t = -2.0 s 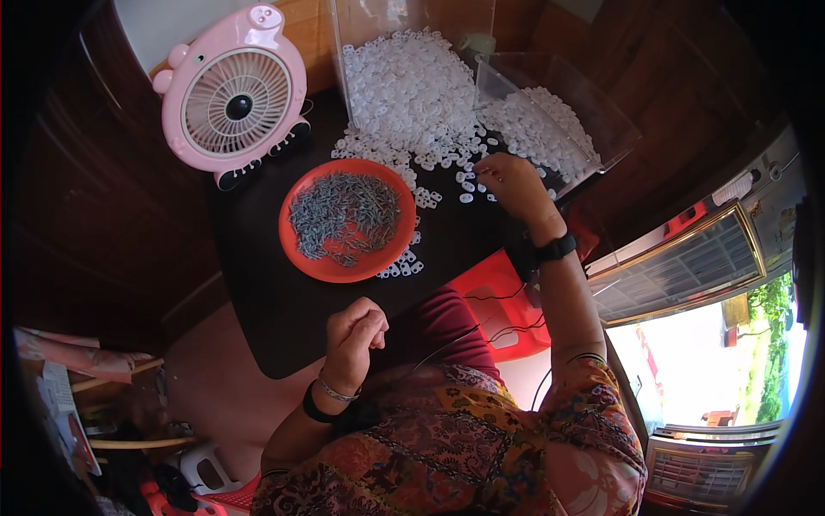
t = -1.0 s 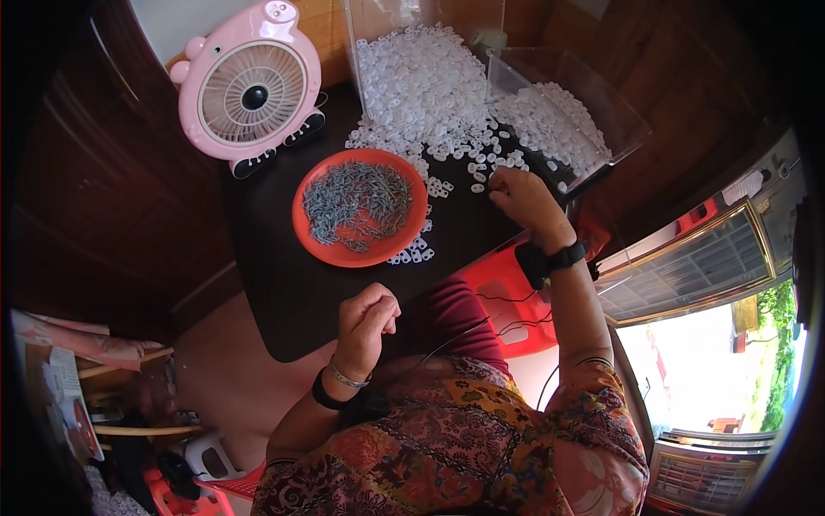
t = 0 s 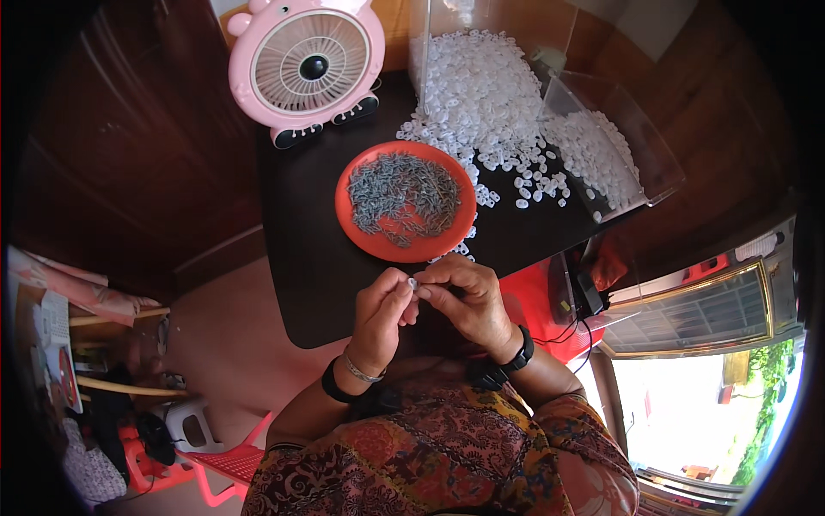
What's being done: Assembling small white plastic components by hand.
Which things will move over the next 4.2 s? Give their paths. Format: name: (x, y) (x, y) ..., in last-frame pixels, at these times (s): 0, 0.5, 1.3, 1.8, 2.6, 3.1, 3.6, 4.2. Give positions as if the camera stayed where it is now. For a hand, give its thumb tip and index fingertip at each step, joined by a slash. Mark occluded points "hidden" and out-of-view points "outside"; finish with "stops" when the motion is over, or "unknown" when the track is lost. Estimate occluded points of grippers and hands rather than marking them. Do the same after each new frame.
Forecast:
white plastic oval piece: (411, 283) (388, 288) (385, 287) (384, 280) (386, 269) (379, 262) (386, 277) (433, 319)
small metal pin: hidden hidden hidden (400, 198) hidden hidden hidden (444, 312)
left hand: (403, 281)/(412, 298) (386, 288)/(394, 304) (383, 288)/(389, 300) (381, 282)/(388, 294) (383, 268)/(386, 280) (378, 260)/(379, 274) (380, 278)/(382, 290) (430, 319)/(426, 332)
right hand: (422, 293)/(422, 282) (404, 291)/(402, 281) (394, 221)/(398, 218) (411, 205)/(407, 199) (490, 287)/(501, 298) (545, 314)/(537, 316) (509, 293)/(505, 292) (455, 306)/(449, 309)

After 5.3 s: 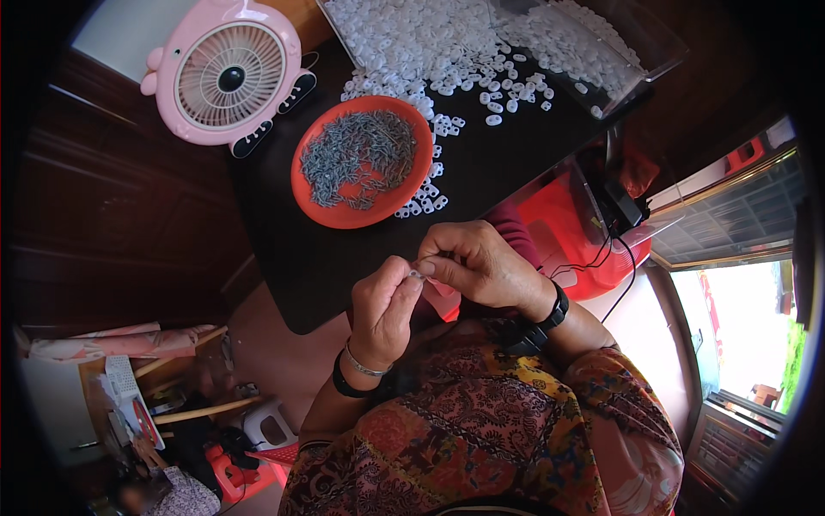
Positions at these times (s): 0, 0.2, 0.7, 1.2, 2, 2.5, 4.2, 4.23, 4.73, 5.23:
white plastic oval piece: (415, 275) (406, 270) (384, 259) (382, 264) (382, 262) (377, 260) (388, 264) (388, 264) (387, 261) (371, 259)
small metal pin: (414, 268) (417, 267) (384, 250) (383, 257) (383, 253) (378, 252) (382, 259) (383, 258) (381, 256) hidden
white plastic oval piece: hidden hidden hidden hidden (446, 99) (440, 94) (401, 238) (400, 239) (393, 245) (377, 247)
left hand: (415, 275)/(410, 293) (419, 279)/(415, 291) (379, 261)/(385, 275) (376, 264)/(381, 277) (376, 262)/(382, 273) (373, 262)/(378, 271) (378, 259)/(389, 274) (379, 259)/(389, 273) (373, 258)/(388, 267) (357, 259)/(367, 271)
right hand: (424, 268)/(430, 267) (425, 275)/(433, 275) (453, 211)/(449, 205) (473, 139)/(472, 131) (444, 100)/(446, 97) (452, 102)/(446, 92) (409, 237)/(400, 232) (408, 235)/(401, 231) (405, 246)/(404, 244) (388, 244)/(385, 243)

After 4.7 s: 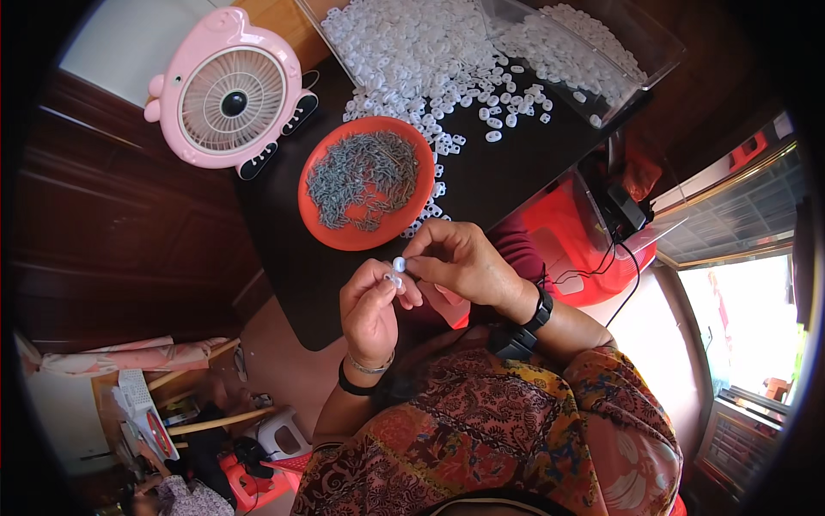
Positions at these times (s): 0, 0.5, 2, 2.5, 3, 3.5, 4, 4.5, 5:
left hand: (380, 278)/(395, 286) (365, 279)/(376, 290) (394, 279)/(396, 297) (395, 274)/(398, 293) (393, 269)/(408, 282) (391, 268)/(403, 291) (384, 268)/(398, 291) (397, 269)/(409, 285) (399, 271)/(411, 287)
right hand: (411, 265)/(410, 262) (394, 263)/(392, 263) (412, 258)/(404, 254) (409, 286)/(402, 265) (412, 296)/(402, 270) (407, 295)/(399, 271) (403, 289)/(397, 274) (555, 22)/outside (465, 136)/(463, 128)

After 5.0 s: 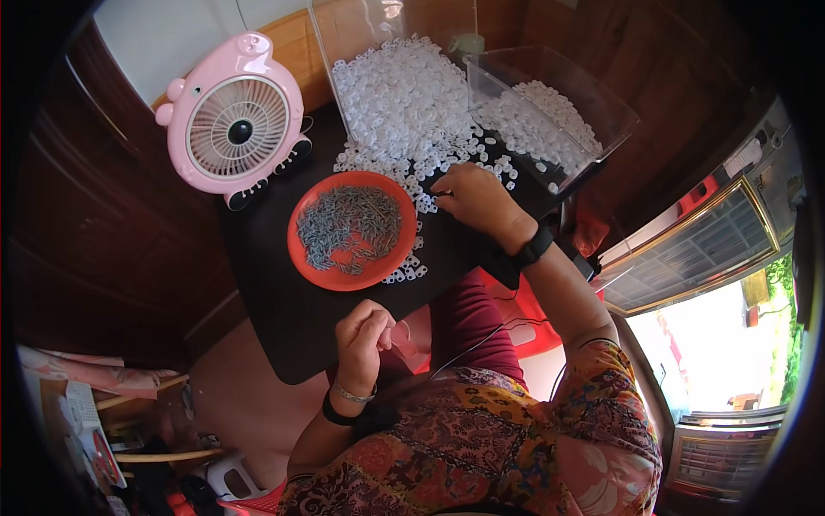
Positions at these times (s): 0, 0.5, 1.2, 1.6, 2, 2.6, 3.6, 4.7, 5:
white plastic oval piece: hidden hidden (382, 321) (354, 315) (356, 314) (353, 314) (357, 310) stops
left hand: (379, 312)/(388, 327) (382, 311)/(392, 327) (372, 317)/(386, 326) (350, 319)/(359, 327) (353, 321)/(360, 327) (353, 319)/(359, 326) (356, 312)/(362, 321) (356, 315)/(362, 326) (359, 316)/(364, 328)
right hand: (441, 198)/(439, 190) (440, 199)/(441, 197) (382, 316)/(382, 313) (352, 251)/(352, 245) (348, 253)/(355, 241) (364, 226)/(358, 223) (358, 296)/(364, 300) (365, 300)/(365, 304) (367, 302)/(366, 306)

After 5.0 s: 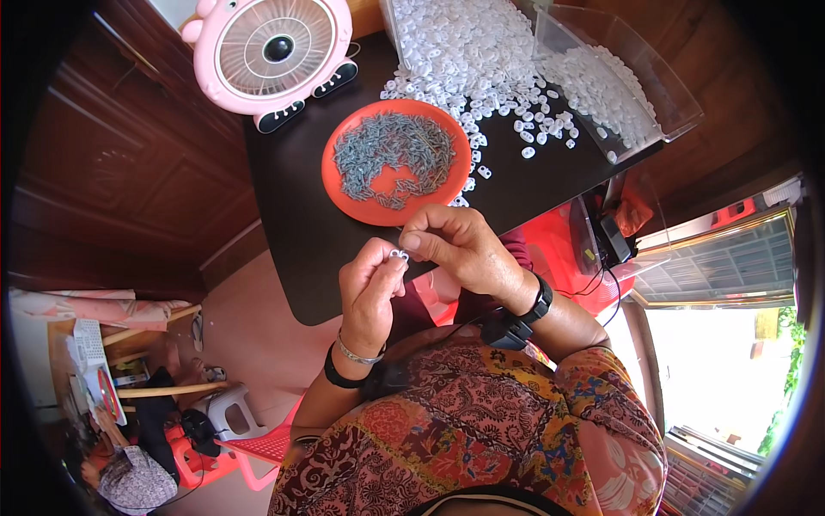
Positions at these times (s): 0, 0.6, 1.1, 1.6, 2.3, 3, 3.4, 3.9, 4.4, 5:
white plastic oval piece: (400, 254) (404, 260) (409, 254) (410, 257) (434, 245) (433, 251) (434, 253) (436, 251) (443, 258) (441, 262)
small metal pin: (402, 249) (403, 254) (413, 246) (415, 250) (439, 237) (434, 246) hidden hidden hidden hidden
white plastic oval piece: hidden hidden hidden (518, 125) (451, 224) (443, 238) (440, 244) (438, 242) (444, 253) (442, 259)
left hand: (396, 256)/(399, 270) (404, 260)/(406, 273) (407, 255)/(408, 269) (406, 258)/(408, 273) (430, 245)/(430, 260) (429, 253)/(430, 267) (433, 255)/(432, 267) (429, 246)/(433, 265) (424, 243)/(437, 261) (424, 251)/(436, 272)
right hand: (408, 241)/(405, 246) (410, 250)/(415, 249) (488, 171)/(489, 166) (523, 132)/(528, 127) (463, 216)/(450, 209) (454, 237)/(446, 229) (452, 243)/(445, 236) (443, 263)/(440, 236) (438, 268)/(436, 237) (439, 272)/(440, 250)

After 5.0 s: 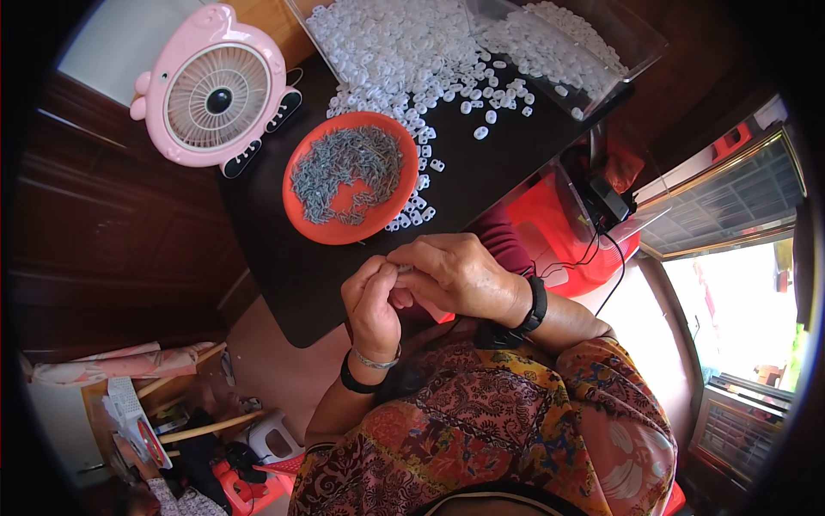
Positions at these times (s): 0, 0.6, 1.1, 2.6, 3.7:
white plastic oval piece: hidden hidden hidden (372, 258) (353, 289)
left hand: (386, 263)/(403, 280) (340, 261)/(362, 259) (311, 265)/(322, 256) (350, 280)/(368, 279) (348, 288)/(357, 298)
right hand: (402, 281)/(397, 260) (513, 63)/(513, 34) (445, 195)/(440, 184) (381, 263)/(376, 256) (377, 255)/(375, 243)

